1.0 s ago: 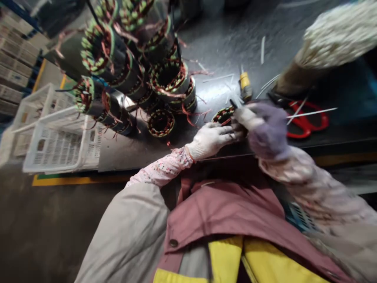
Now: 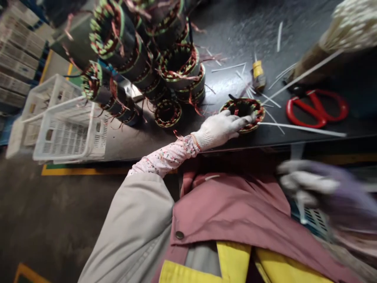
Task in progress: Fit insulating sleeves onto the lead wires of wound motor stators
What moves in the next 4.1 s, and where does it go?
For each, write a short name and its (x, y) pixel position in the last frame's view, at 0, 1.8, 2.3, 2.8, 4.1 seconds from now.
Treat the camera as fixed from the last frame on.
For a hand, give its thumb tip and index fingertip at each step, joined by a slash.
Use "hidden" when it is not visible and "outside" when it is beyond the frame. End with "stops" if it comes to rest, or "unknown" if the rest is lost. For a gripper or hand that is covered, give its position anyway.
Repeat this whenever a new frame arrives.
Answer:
white plastic tie: hidden hidden (250, 139) (255, 146) (250, 131)
left hand: (234, 131)/(247, 119) (228, 128)/(242, 118) (220, 122)/(239, 115) (235, 129)/(251, 115) (238, 129)/(244, 119)

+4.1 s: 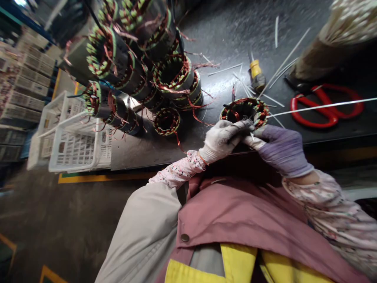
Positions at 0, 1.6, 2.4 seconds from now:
wound motor stator: (246, 116) (244, 123) (242, 125)
red-handled scissors: (323, 104) (318, 120) (302, 166)
white plastic tie: (252, 136) (275, 149) (275, 149)
left hand: (239, 134)/(245, 124) (242, 145)/(246, 130) (241, 146)/(244, 134)
right hand: (243, 136)/(248, 140) (301, 115)/(316, 105) (287, 153)/(288, 137)

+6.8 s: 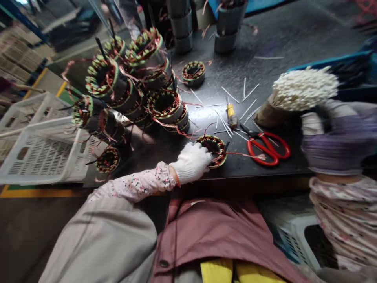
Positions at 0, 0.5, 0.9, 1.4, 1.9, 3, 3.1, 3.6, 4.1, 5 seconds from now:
wound motor stator: (211, 153) (212, 153) (216, 150) stops
white plastic tie: hidden hidden hidden (218, 198) (217, 195) (218, 186) (227, 196) (224, 189) (216, 177) (215, 169)
left hand: (208, 169)/(208, 159) (201, 172)/(206, 154) (212, 166)/(215, 155) (207, 161)/(221, 154) (208, 162)/(222, 156) (212, 162)/(216, 145) (212, 163)/(216, 148) (213, 163)/(217, 149) (217, 163)/(221, 161) (217, 163)/(223, 161)

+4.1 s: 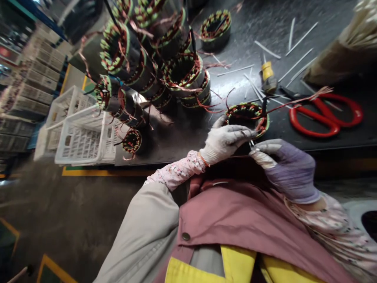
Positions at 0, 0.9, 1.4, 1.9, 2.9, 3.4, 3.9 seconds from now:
wound motor stator: (247, 121) (247, 119) (249, 118) (247, 119) (247, 123) (252, 122) (256, 116)
white plastic tie: (252, 144) (250, 137) (254, 145) (256, 156) (305, 142) stops
left hand: (246, 138)/(251, 136) (245, 137)/(253, 135) (250, 140)/(256, 133) (234, 146)/(233, 131) (238, 141)/(243, 136) (243, 139)/(247, 134) (247, 132)/(256, 127)
right hand: (253, 150)/(254, 150) (247, 140)/(251, 146) (274, 146)/(269, 159) (250, 146)/(250, 128) unknown

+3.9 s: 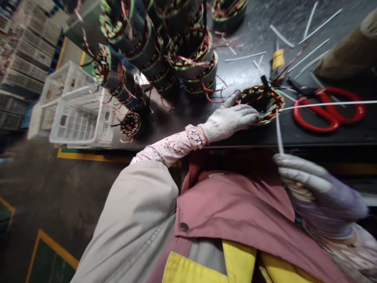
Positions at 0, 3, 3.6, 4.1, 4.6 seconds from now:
white plastic tie: (279, 134) (338, 111) stops
white plastic tie: hidden hidden (260, 145) (253, 139) (261, 141)
left hand: (248, 122)/(258, 118) (242, 127)/(255, 117) (247, 128)/(259, 116) stops

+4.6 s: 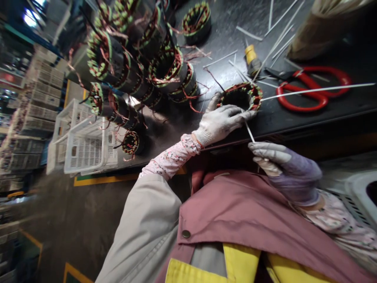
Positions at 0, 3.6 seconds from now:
wound motor stator: (240, 101) (224, 109)
yellow-handled screwdriver: (252, 61) (255, 156)
white plastic tie: (251, 135) (278, 188)
left hand: (240, 124)/(252, 113) (228, 128)/(228, 118)

